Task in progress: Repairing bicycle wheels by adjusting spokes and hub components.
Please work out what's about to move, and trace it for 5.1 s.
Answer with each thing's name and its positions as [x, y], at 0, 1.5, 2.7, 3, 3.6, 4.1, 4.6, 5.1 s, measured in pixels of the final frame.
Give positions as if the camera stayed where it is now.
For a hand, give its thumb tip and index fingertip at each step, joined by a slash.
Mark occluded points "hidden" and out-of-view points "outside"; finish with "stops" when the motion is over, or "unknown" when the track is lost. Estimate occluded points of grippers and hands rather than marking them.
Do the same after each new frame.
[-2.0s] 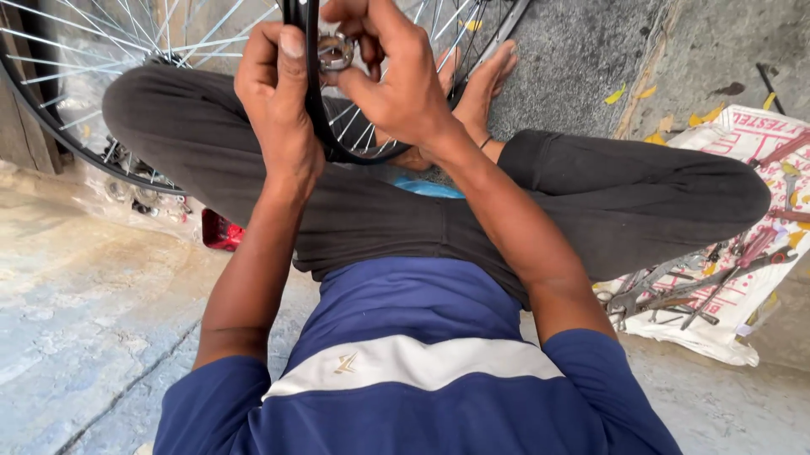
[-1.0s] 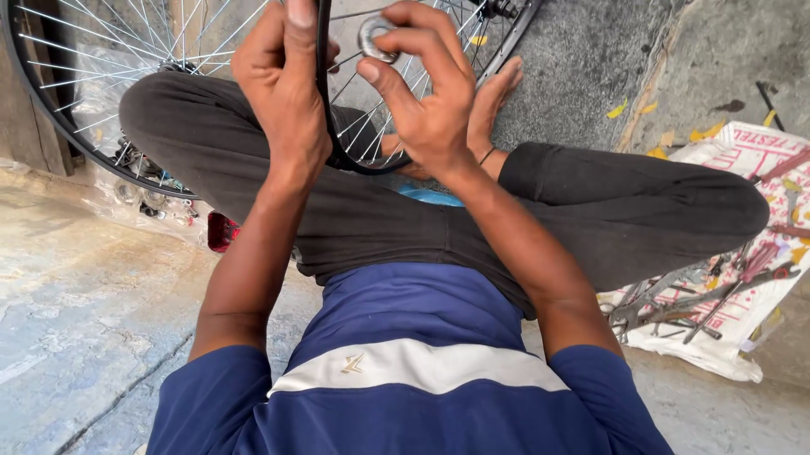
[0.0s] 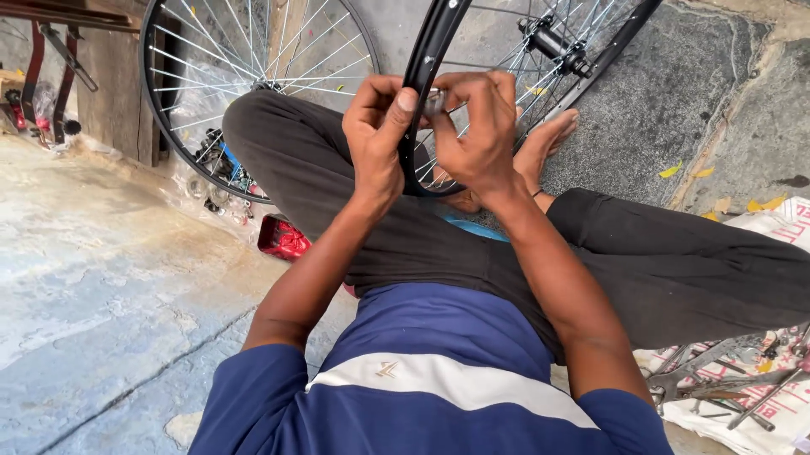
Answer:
black-rimmed bicycle wheel: [519, 70] [518, 78] [543, 30] [540, 40] [501, 79] stops
round metal spoke wrench: [434, 102] [437, 90] [446, 113] [436, 125] [441, 108] [447, 111] [440, 111] [420, 118]
left hand: [404, 94]/[406, 90] [404, 88]/[402, 76] [419, 110]/[415, 141] [414, 107]/[410, 140] [405, 109]/[407, 101] [409, 111]/[424, 106] [403, 113]/[403, 81] [396, 105]/[402, 87]
right hand: [429, 106]/[435, 89] [430, 110]/[443, 81] [452, 126]/[449, 104] [443, 127]/[440, 104] [447, 114]/[444, 102] [433, 129]/[448, 109] [438, 124]/[455, 102] [433, 133]/[428, 81]

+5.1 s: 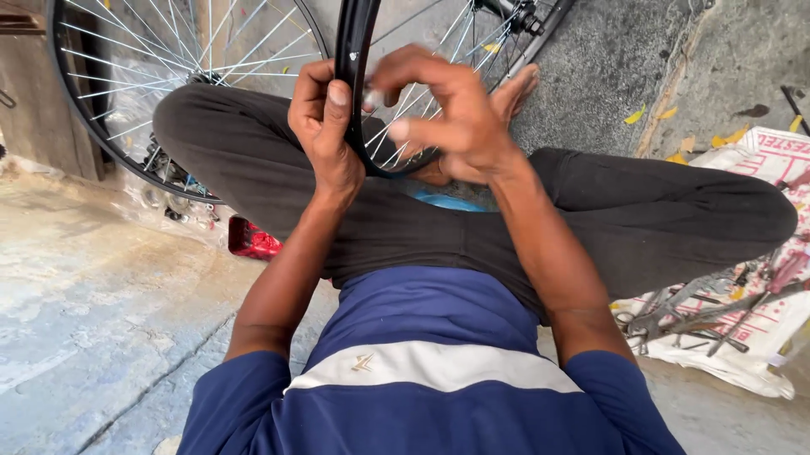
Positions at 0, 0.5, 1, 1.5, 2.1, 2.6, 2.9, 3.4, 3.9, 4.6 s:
black-rimmed bicycle wheel: [456, 51] [457, 47] [460, 49] [451, 46] [433, 58] [450, 49] [445, 50] [444, 52] [441, 52] [449, 47]
round metal spoke wrench: [372, 97] [375, 92] [377, 85] [368, 84] [346, 42] [349, 47] [341, 45] [339, 47] [336, 39] [397, 64]
left hand: [344, 87]/[350, 65] [342, 76]/[348, 63] [344, 79]/[352, 72] [327, 72]/[334, 62] [304, 35]/[327, 58] [310, 39]/[305, 17] [304, 36]/[305, 20] [298, 34]/[315, 71] [295, 41]/[310, 71] [343, 54]/[352, 97]
right hand: [388, 112]/[375, 56] [377, 101]/[379, 35] [385, 101]/[379, 55] [367, 116]/[367, 74] [372, 73]/[350, 10] [352, 64]/[349, 30] [343, 63]/[342, 18] [357, 61]/outside [344, 64]/[343, 37] [395, 63]/[418, 25]

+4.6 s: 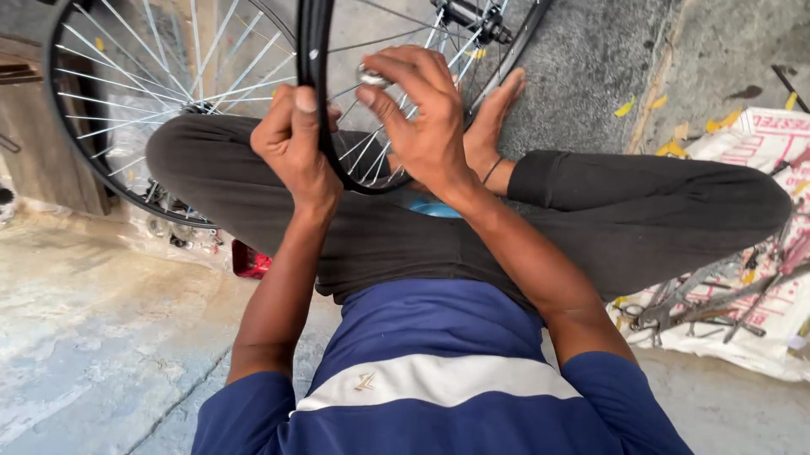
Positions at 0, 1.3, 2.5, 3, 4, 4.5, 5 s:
black-rimmed bicycle wheel: [424, 57] [437, 60] [452, 56] [449, 61] [442, 58] stops
round metal spoke wrench: [373, 78] [352, 82] [376, 84] [359, 108] [354, 91] [351, 87] [349, 97]
left hand: [320, 73]/[335, 113] [306, 82]/[322, 96] [332, 86]/[333, 119] [325, 98]/[328, 119] [308, 88]/[324, 106] [311, 91]/[320, 104] [308, 93]/[318, 97]
right hand: [372, 77]/[390, 39] [352, 112]/[348, 76] [379, 88]/[387, 51] [370, 116]/[359, 60] [370, 118]/[354, 77] [357, 100]/[352, 72] [363, 121]/[347, 83]

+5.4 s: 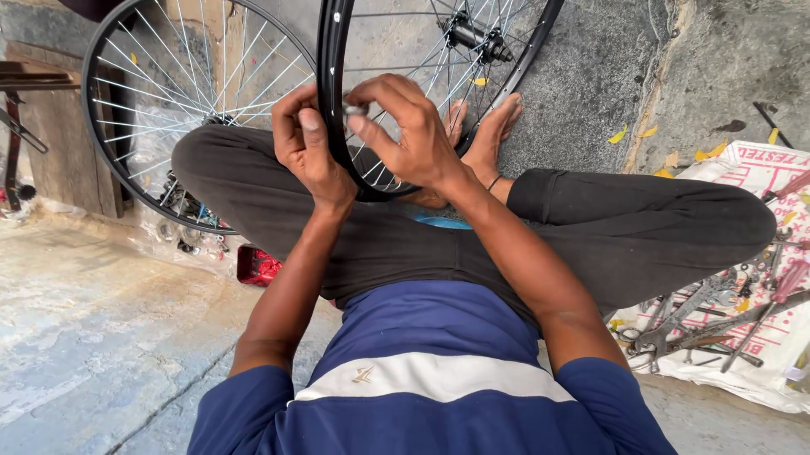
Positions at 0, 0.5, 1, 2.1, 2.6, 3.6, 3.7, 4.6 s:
black-rimmed bicycle wheel: [443, 70] [458, 71] [458, 68] [461, 60] [442, 67] [438, 76] [442, 71] [447, 57]
round metal spoke wrench: [356, 111] [378, 121] [382, 126] [378, 115] [369, 106] [353, 99] [357, 101] [358, 87]
left hand: [314, 102]/[320, 106] [342, 118]/[354, 147] [348, 122]/[345, 136] [350, 115]/[360, 120] [319, 92]/[338, 101] [318, 95]/[329, 97] [321, 92]/[330, 92] [325, 87]/[329, 79]
right hand: [362, 135]/[353, 101] [386, 126]/[389, 92] [380, 144]/[378, 116] [383, 138]/[379, 108] [367, 124]/[375, 108] [355, 113]/[354, 85] [352, 108]/[352, 59] [364, 92]/[360, 71]

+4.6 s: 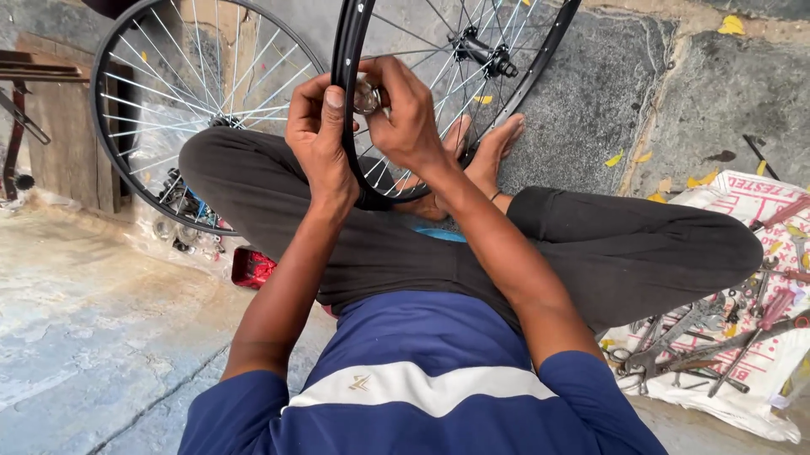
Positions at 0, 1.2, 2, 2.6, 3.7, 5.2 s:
round metal spoke wrench: [366, 96] [368, 101] [380, 116] [376, 115] [401, 93] [367, 113]
left hand: [335, 94]/[338, 86] [339, 93]/[341, 95] [349, 114]/[357, 123] [350, 113]/[356, 114] [345, 89]/[351, 126] [340, 115]/[345, 100]
right hand: [371, 101]/[370, 80] [370, 122]/[359, 82] [390, 129]/[379, 103] [381, 123]/[372, 93] [390, 106]/[408, 83] [375, 118]/[371, 82]

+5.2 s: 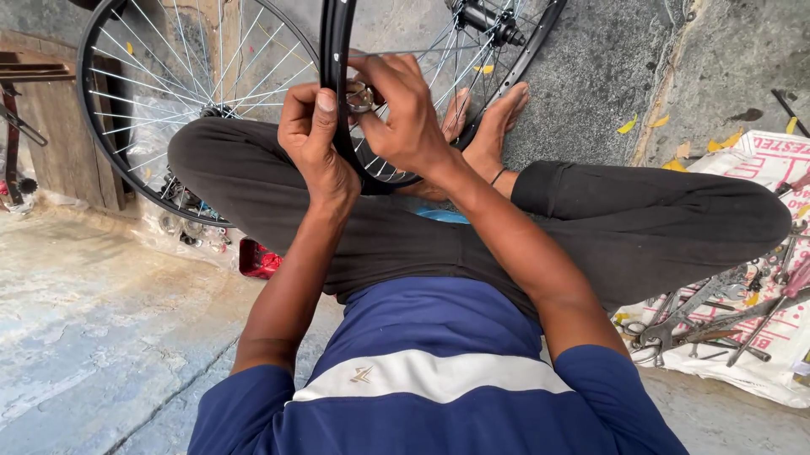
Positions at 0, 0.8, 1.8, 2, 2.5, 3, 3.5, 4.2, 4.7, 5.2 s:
round metal spoke wrench: [358, 97] [362, 87] [375, 122] [368, 119] [372, 114] [369, 106] [371, 111] [381, 110] [366, 61] [348, 86]
left hand: [330, 101]/[334, 84] [325, 86]/[325, 87] [341, 113]/[348, 117] [337, 110]/[347, 113] [345, 109]/[356, 110] [330, 99]/[341, 112] [345, 108]/[360, 104] [348, 104]/[367, 97] [330, 64]/[326, 103] [316, 74]/[323, 75]
right hand: [367, 102]/[361, 64] [369, 121]/[359, 74] [378, 135]/[375, 95] [379, 135]/[374, 82] [375, 122]/[370, 93] [367, 121]/[369, 68] [371, 119]/[367, 86] [378, 119]/[384, 97] [371, 78]/[384, 34] [345, 88]/[341, 52]

